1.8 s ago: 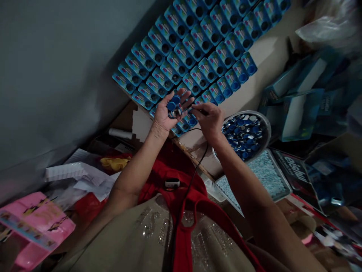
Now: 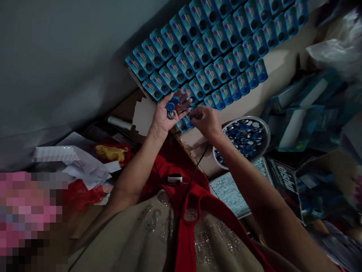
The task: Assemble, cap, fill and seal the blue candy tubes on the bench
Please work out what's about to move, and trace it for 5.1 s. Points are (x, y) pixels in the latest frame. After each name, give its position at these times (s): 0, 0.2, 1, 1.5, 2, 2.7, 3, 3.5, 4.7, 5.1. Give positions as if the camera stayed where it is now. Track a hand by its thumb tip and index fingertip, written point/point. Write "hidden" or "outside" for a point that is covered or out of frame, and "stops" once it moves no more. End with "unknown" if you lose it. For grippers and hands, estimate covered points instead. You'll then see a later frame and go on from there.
handful of blue and silver caps: hidden (166, 106) (169, 117) (160, 119) (152, 121) (166, 127) (156, 118) (158, 118) (166, 115) (166, 118)
right hand: (192, 120)/(187, 116) (186, 127)/(184, 128) (177, 115)/(170, 106) (179, 118)/(178, 118) (172, 110)/(171, 111) (175, 115)/(176, 117) (179, 107)/(179, 107) (170, 109)/(168, 108) (188, 101)/(184, 96) (189, 99)/(183, 95)

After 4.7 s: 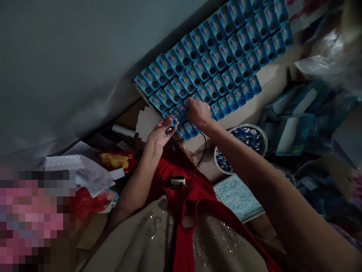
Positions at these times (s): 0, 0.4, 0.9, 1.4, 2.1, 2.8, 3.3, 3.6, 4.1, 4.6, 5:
handful of blue and silver caps: (171, 126) (171, 129) (174, 129) (186, 126) (176, 120) (183, 110) (183, 106) (190, 111) (187, 102) (189, 112) (189, 105)
left hand: (173, 119)/(170, 118) (175, 121)/(170, 120) (175, 120)/(172, 122) (190, 114)/(189, 119) (173, 106)/(181, 104) (181, 94)/(190, 94) (181, 89)/(188, 88) (191, 96)/(199, 96) (185, 81)/(197, 82) (184, 88)/(203, 88) (187, 80)/(201, 79)
right hand: (190, 112)/(186, 107) (191, 111)/(185, 107) (188, 113)/(187, 108) (200, 118)/(198, 119) (193, 110)/(192, 108) (204, 105)/(200, 105) (198, 100)/(197, 99) (196, 113)/(193, 108) (204, 95)/(206, 95) (193, 99)/(197, 101) (216, 95)/(215, 94)

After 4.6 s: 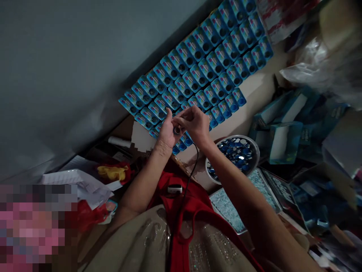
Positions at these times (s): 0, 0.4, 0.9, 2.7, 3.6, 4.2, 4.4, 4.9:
handful of blue and silver caps: (177, 129) (175, 122) (174, 117) hidden hidden hidden hidden hidden
handful of blue and silver caps: hidden hidden hidden hidden (227, 138) (201, 101) (200, 103) (202, 106)
left hand: (170, 107)/(189, 105) (172, 100)/(186, 97) (166, 90)/(186, 88) unknown
right hand: (178, 118)/(183, 118) (204, 110)/(203, 108) (190, 108)/(191, 109) (237, 161)/(236, 154) (248, 121)/(247, 117) (214, 97)/(217, 93) (213, 96)/(215, 95) (219, 101)/(214, 100)

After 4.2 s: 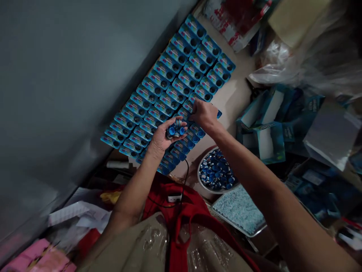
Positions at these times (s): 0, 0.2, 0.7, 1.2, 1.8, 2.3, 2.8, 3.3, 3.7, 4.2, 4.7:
handful of blue and silver caps: (176, 129) (176, 131) (179, 132) (178, 121) (185, 132) (189, 123) (190, 123) (189, 127) (179, 134) (176, 133) (174, 127)
left hand: (176, 120)/(181, 119) (175, 122)/(179, 120) (180, 123)/(183, 122) (182, 113)/(184, 112) (190, 124)/(191, 123) (196, 115)/(194, 113) (198, 116)/(199, 115) (195, 118)/(196, 117) (185, 124)/(187, 123) (182, 124)/(181, 122) (172, 117)/(180, 112)
right hand: (191, 118)/(193, 114) (188, 120)/(190, 119) (194, 125)/(190, 123) (197, 109)/(198, 106) (193, 126)/(195, 124) (193, 116)/(193, 111) (200, 116)/(197, 117) (202, 103)/(204, 102) (201, 97)/(201, 94) (195, 100)/(188, 99) (209, 96)/(208, 95)

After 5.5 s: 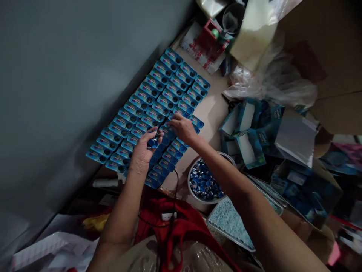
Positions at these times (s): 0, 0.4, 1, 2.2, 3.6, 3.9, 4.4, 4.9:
handful of blue and silver caps: (153, 141) (177, 121) (179, 125) (164, 135) (193, 100) (190, 95) (193, 100) (178, 84)
left hand: (157, 133)/(156, 129) (180, 108)/(182, 109) (186, 112)/(185, 112) (165, 126)/(167, 126) (200, 89)/(197, 91) (192, 89)/(199, 87) (197, 92)/(200, 93) (182, 74)/(186, 73)
right hand: (173, 123)/(168, 125) (195, 100)/(197, 99) (186, 117)/(184, 114) (190, 139)/(186, 136) (200, 95)/(195, 92) (207, 83)/(206, 80) (202, 82)/(199, 79) (195, 72)/(191, 69)

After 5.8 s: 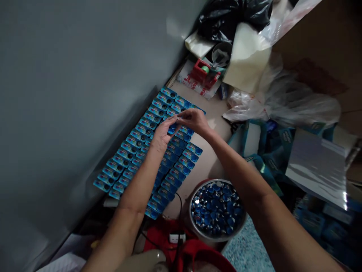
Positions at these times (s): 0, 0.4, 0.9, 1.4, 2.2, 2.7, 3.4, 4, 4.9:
handful of blue and silver caps: (174, 122) (174, 123) (171, 128) (171, 133) (165, 133) (160, 132) (157, 133) (154, 134) (164, 162)
right hand: (179, 121)/(178, 119) (188, 110)/(185, 108) (183, 112)/(182, 109) (185, 116)/(183, 116) (174, 126)/(168, 125) (179, 124)/(178, 120) (165, 136)/(162, 136) (175, 128)/(174, 118) (172, 145)/(172, 145)

